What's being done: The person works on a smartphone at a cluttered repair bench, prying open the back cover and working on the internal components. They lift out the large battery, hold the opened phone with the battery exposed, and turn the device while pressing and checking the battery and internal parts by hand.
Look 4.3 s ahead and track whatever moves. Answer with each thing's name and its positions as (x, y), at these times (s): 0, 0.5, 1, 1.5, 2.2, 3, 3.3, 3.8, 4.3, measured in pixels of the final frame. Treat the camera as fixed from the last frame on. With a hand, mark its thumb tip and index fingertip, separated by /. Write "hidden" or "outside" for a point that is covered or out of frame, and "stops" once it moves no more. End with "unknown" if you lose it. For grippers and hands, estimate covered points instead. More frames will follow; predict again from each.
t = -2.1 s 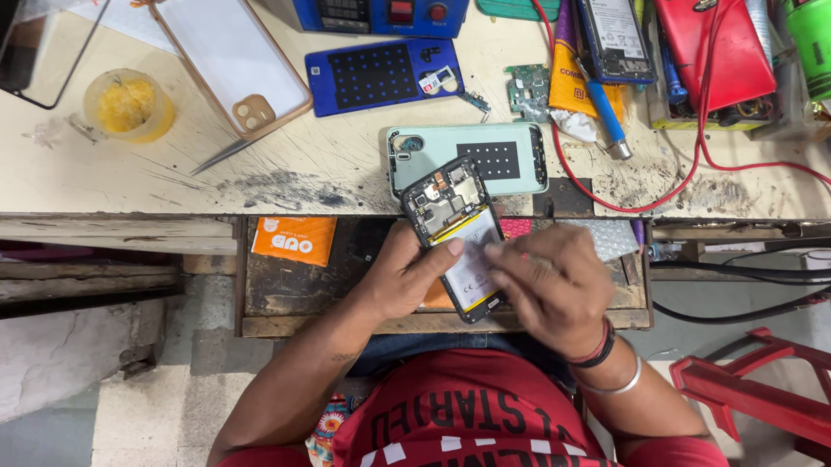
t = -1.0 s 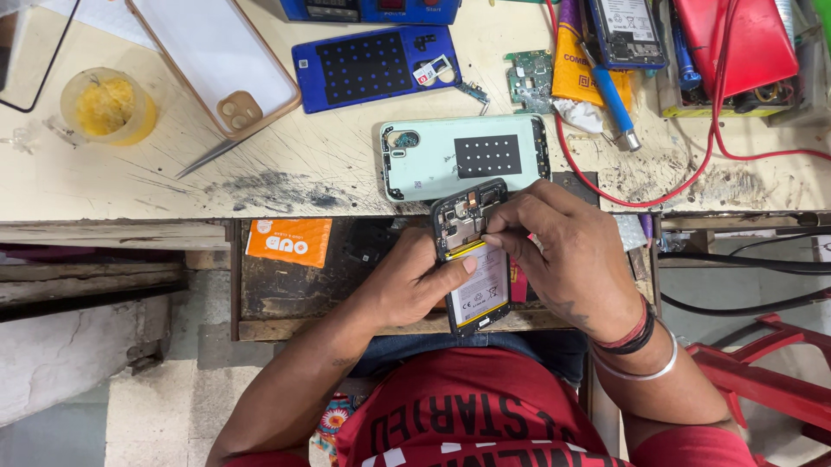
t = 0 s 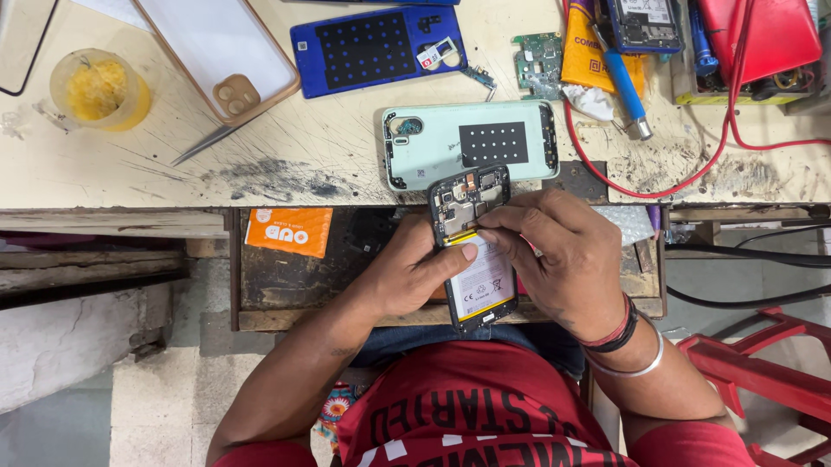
opened smartphone with exposed white battery: (474, 248) (476, 249) (474, 248) (468, 249) (467, 250) (465, 248) (463, 247) (456, 243) (456, 250)
left hand: (475, 250)/(486, 228) (479, 253)/(485, 237) (472, 246)/(488, 231) (465, 236)/(482, 226) (464, 234)/(477, 225) (461, 229)/(473, 222) (457, 227)/(471, 220) (442, 221)/(459, 203) (444, 222)/(468, 212)
right hand: (485, 234)/(490, 215) (485, 233)/(492, 214) (494, 237)/(494, 224) (497, 250)/(489, 229) (491, 248)/(479, 220) (490, 247)/(477, 219) (480, 248)/(478, 221) (542, 279)/(544, 259) (590, 359)/(596, 345)

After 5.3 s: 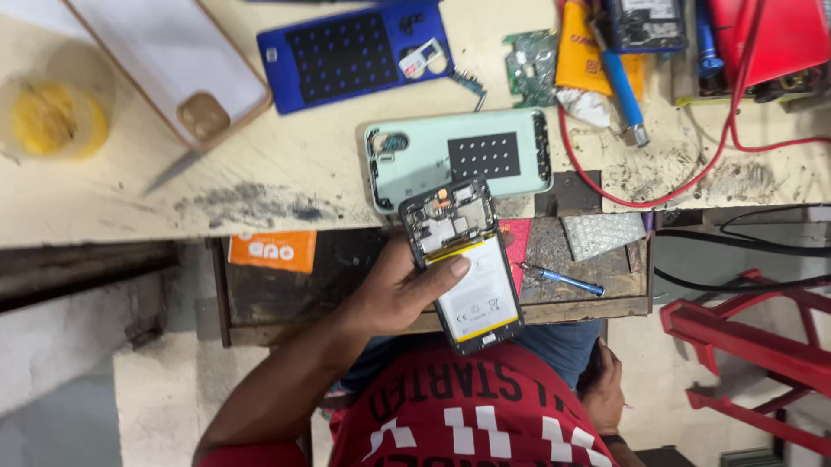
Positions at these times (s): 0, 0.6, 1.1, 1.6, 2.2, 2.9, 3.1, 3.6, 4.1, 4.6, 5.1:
opened smartphone with exposed white battery: (462, 266) (472, 265) (489, 285) (489, 287) (479, 269) (457, 201) (466, 205) (466, 212) (443, 230) (429, 224) (432, 232)
worn wooden drawer: (436, 279) (436, 279) (436, 279) (437, 278) (439, 295) (447, 303) stops
left hand: (463, 265)/(482, 245) (475, 266)/(493, 245) (492, 281)/(512, 268) (490, 283)/(505, 267) (480, 262)/(494, 244) (457, 207)/(472, 164) (467, 226)/(480, 185) (483, 282)/(471, 167) (480, 287)/(451, 171) (469, 268)/(429, 161) (471, 275)/(429, 168)
right hand: (575, 362)/(604, 322) (573, 353)/(605, 323) (621, 343)/(646, 337) (528, 336)/(533, 310) (560, 328)/(567, 302) (512, 211)/(524, 184) (523, 205)/(533, 185) (538, 190)/(546, 177) (655, 206)/(605, 141) (633, 240)/(584, 160) (529, 279)/(526, 180)

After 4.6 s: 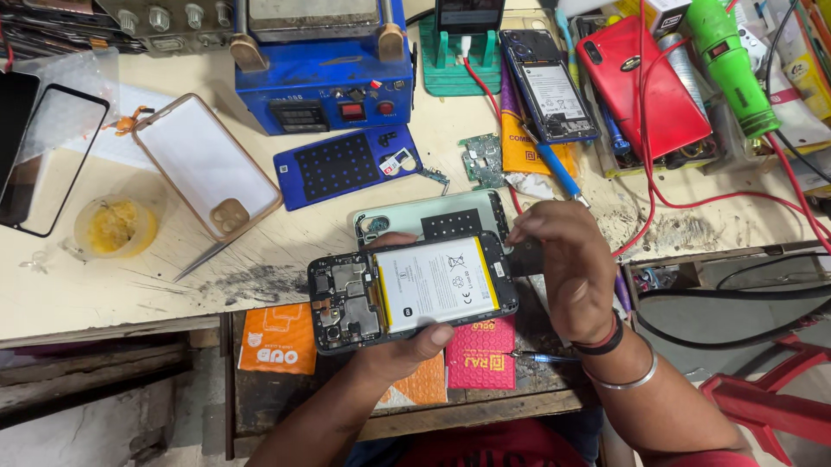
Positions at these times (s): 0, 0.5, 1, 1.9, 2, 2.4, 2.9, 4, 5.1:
opened smartphone with exposed white battery: (413, 292) (416, 298) (414, 298) (415, 290) (416, 290) (418, 287) (421, 284) (423, 276) (428, 279)
left hand: (451, 329)/(411, 240) (452, 334)/(411, 246) (452, 332)/(412, 244) (449, 322)/(413, 232) (448, 322)/(413, 232) (452, 319)/(416, 229) (456, 317)/(418, 230) (453, 308)/(421, 229) (462, 316)/(425, 223)
right hand: (582, 286)/(535, 227) (505, 333)/(492, 248) (497, 326)/(482, 240) (499, 320)/(476, 245) (499, 319)/(479, 242) (500, 315)/(482, 238) (504, 312)/(490, 231) (503, 304)/(491, 220) (513, 309)/(506, 224)

